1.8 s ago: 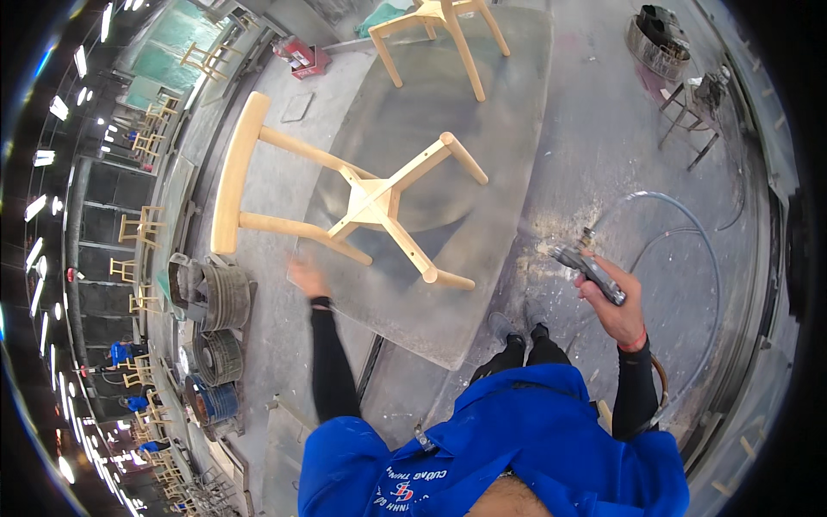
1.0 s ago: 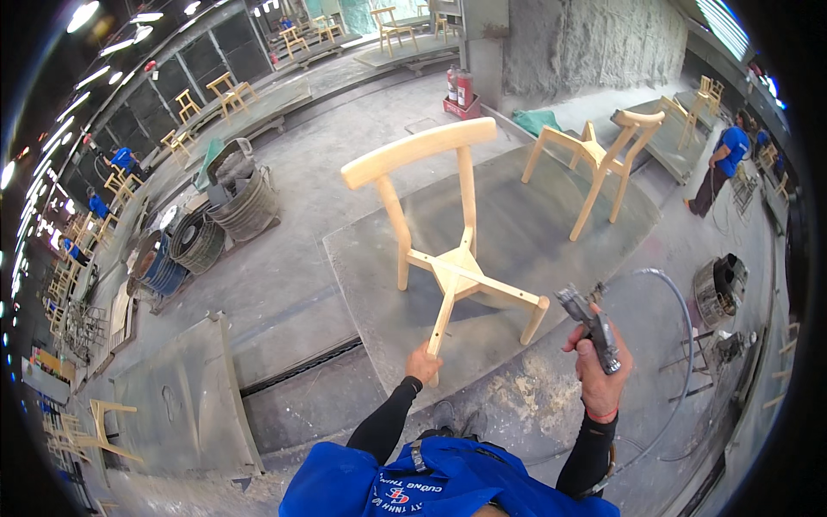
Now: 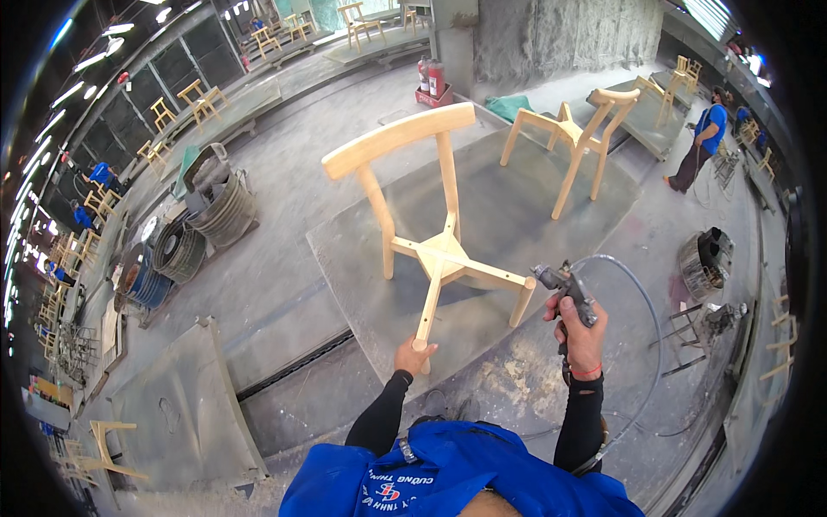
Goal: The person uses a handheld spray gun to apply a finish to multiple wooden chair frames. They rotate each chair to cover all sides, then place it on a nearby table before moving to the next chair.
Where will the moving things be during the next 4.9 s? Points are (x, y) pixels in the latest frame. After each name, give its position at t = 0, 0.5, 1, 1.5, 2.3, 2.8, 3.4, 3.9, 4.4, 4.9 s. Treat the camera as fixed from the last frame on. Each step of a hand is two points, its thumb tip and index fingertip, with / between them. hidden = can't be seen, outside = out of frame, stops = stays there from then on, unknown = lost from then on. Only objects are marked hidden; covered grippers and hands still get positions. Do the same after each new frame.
light wooden chair frame: (442, 256) (438, 250) (425, 217) (418, 207) (416, 201) (416, 197) (417, 197) (421, 190) stops
metal spray gun with hose: (569, 288) (582, 327) (606, 377) (605, 366) (557, 409) (561, 386) (543, 330) (472, 295) (503, 265) (559, 277)
left hand: (436, 347)/(422, 338) (429, 335)/(414, 330) (383, 263)/(373, 255) (379, 245)/(369, 242) (358, 206)/(361, 216) (357, 204)/(355, 217) (364, 219)/(356, 220) stops
right hand: (563, 298)/(559, 284) (580, 341)/(577, 315) (599, 383)/(597, 378) (601, 379)/(603, 359) (555, 414)/(550, 406) (559, 390)/(551, 386) (540, 337)/(536, 326) (468, 302)/(470, 288) (497, 277)/(503, 256) (557, 287)/(555, 271)

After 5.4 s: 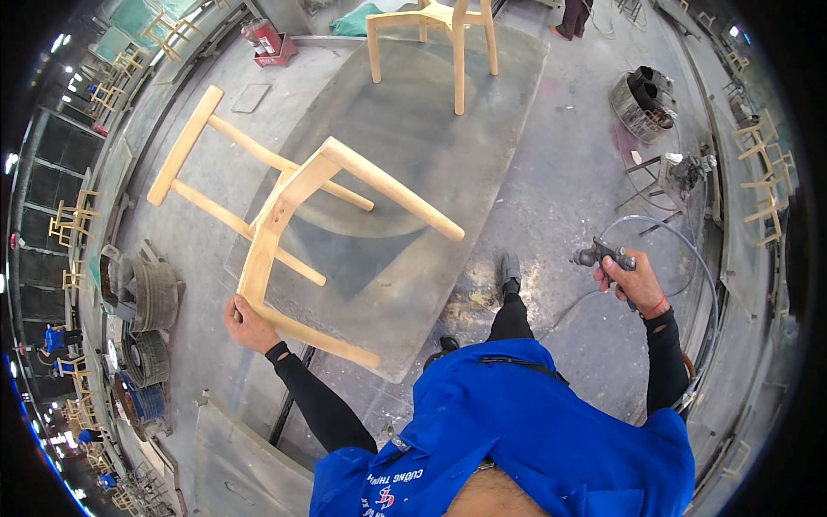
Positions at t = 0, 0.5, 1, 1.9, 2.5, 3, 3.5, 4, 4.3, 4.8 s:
light wooden chair frame: (284, 202) (284, 216) (324, 233) (318, 194) (317, 193) (318, 204) (321, 216) (295, 207) (286, 204) (281, 203)
metal spray gun with hose: (603, 256) (615, 144) (576, 138) (533, 141) (510, 140) (554, 144) (580, 111) (512, 148) (516, 153) (531, 169)
left hand: (237, 297)/(234, 298) (244, 315)/(241, 321) (355, 338)/(341, 344) (321, 265)/(303, 279) (416, 222)/(394, 230) (409, 255)/(396, 258) (407, 283)/(393, 286) (348, 283)/(324, 288) (325, 284)/(302, 288) (299, 286)/(297, 290)
right hand: (604, 260)/(597, 257) (635, 141)/(601, 141) (586, 132)/(569, 135) (541, 145)/(524, 138) (518, 149)/(499, 134) (559, 156)/(543, 134) (596, 125)/(562, 94) (513, 159)/(502, 143) (515, 162)/(508, 150) (548, 183)/(519, 161)

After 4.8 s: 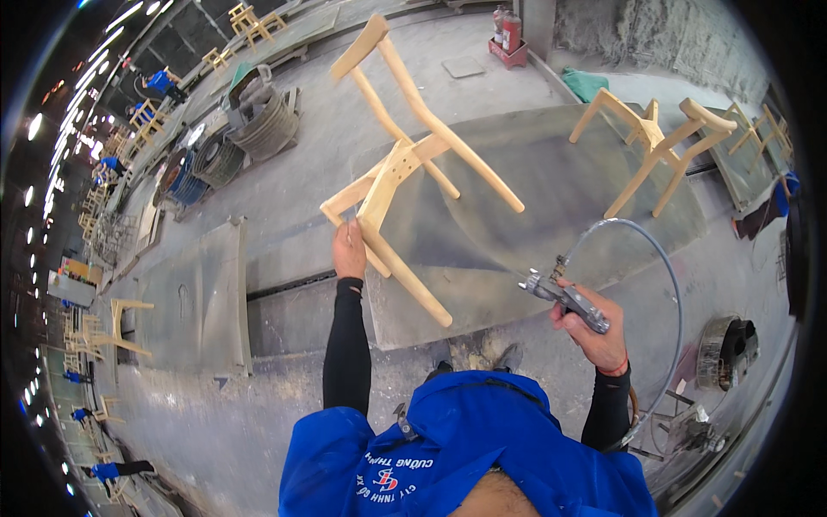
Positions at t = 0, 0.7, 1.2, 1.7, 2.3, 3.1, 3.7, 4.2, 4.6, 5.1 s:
light wooden chair frame: (401, 160) (392, 160) (395, 157) (411, 154) (420, 152) (423, 151) (430, 158) (450, 168) (494, 204) (512, 213)
metal spray gun with hose: (563, 297) (566, 364) (538, 320) (480, 259) (491, 212) (533, 218) (520, 139) (593, 253) (663, 288) (667, 312)
left hand: (358, 221)/(356, 223) (333, 192)/(347, 201) (352, 193)/(349, 202) (355, 211)/(347, 211) (360, 216)/(353, 214) (371, 219)/(363, 217) (405, 231)/(399, 229) (466, 247)/(448, 233) (510, 303)/(497, 280) (474, 310)/(475, 290)
right hand: (563, 318)/(562, 284) (562, 384)/(562, 355) (538, 340)/(537, 310) (474, 264)/(471, 273) (483, 219)/(490, 205) (524, 221)/(523, 211) (511, 145)/(512, 129) (595, 251)/(589, 242) (665, 291)/(653, 296) (666, 314)/(660, 311)

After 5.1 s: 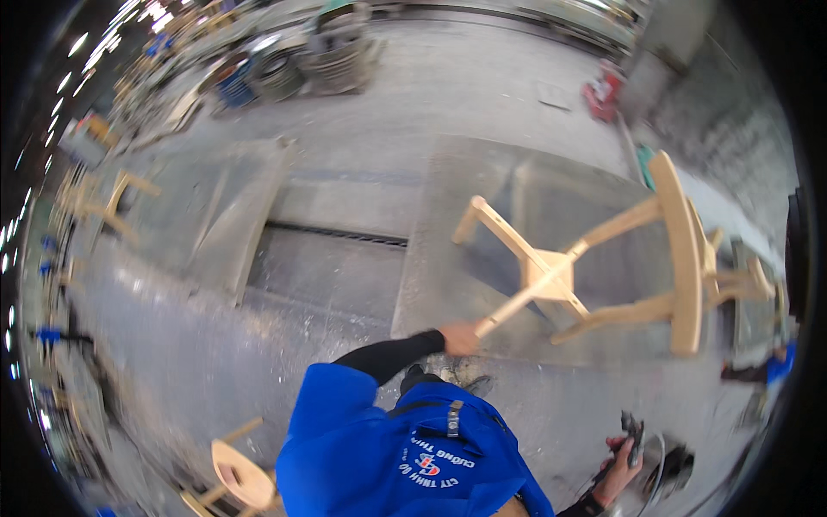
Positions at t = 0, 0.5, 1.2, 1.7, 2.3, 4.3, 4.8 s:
light wooden chair frame: (548, 275) (535, 251) (526, 215) (524, 214) (523, 212) (542, 225) (556, 234)
metal spray gun with hose: (632, 436) (618, 439) (641, 388) (633, 384) (633, 429) (615, 469) (576, 483)
left hand: (473, 347)/(482, 329) (452, 280)/(442, 271) (447, 202)/(436, 193) (445, 206)/(434, 196) (445, 198)/(432, 186) (452, 205)/(440, 196) (461, 206)/(453, 190)
right hand: (631, 438)/(627, 431) (614, 442)/(616, 431) (639, 391)/(639, 377) (633, 384)/(632, 373) (634, 436)/(628, 423) (618, 475)/(614, 458) (577, 489)/(577, 474)

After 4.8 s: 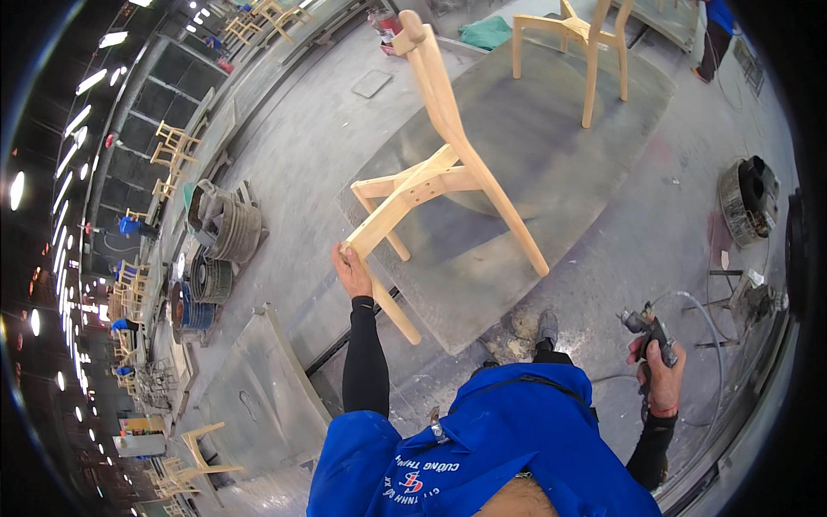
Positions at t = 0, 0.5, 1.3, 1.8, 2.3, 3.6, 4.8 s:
light wooden chair frame: (430, 181) (429, 177) (424, 178) (425, 175) (429, 169) (444, 179) (509, 201)
metal spray gun with hose: (650, 332) (566, 346) (539, 373) (503, 301) (522, 302) (562, 272) outside
left hand: (347, 249)/(339, 243) (326, 243)/(345, 232) (334, 221)/(350, 221) (357, 217)/(354, 218) (359, 207)/(357, 210) (397, 244)/(383, 239) (477, 285)/(470, 274)
right hand: (654, 339)/(645, 323) (571, 366)/(565, 325) (544, 384)/(541, 367) (496, 313)/(500, 293) (516, 313)/(524, 287) (549, 291)/(564, 253) (541, 16)/(564, 7)

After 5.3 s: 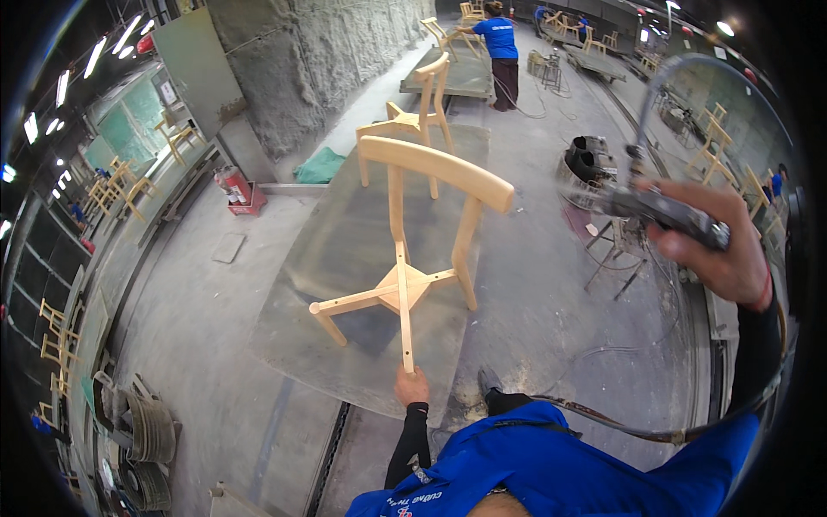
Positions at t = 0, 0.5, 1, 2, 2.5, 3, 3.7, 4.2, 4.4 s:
light wooden chair frame: (403, 287) (403, 286) (398, 288) (367, 271) (362, 267) (341, 263) stops
metal spray gun with hose: (653, 211) (663, 216) (587, 132) (555, 279) (576, 201) (512, 185) (534, 167) (458, 233) (483, 211)
left hand: (417, 368)/(405, 362) (418, 367)/(406, 362) (406, 376)/(393, 365) (406, 288)/(390, 289) (339, 282)/(328, 286) (301, 259)/(295, 264) (304, 263)/(296, 266) (312, 262)/(297, 262) (297, 260)/(267, 264)
right hand: (662, 249)/(647, 187) (669, 240)/(653, 197) (589, 147)/(571, 121) (558, 287)/(547, 285) (584, 202)/(569, 195) (532, 195)/(506, 174) (543, 170)/(528, 156) (468, 259)/(447, 216) (497, 234)/(475, 198)

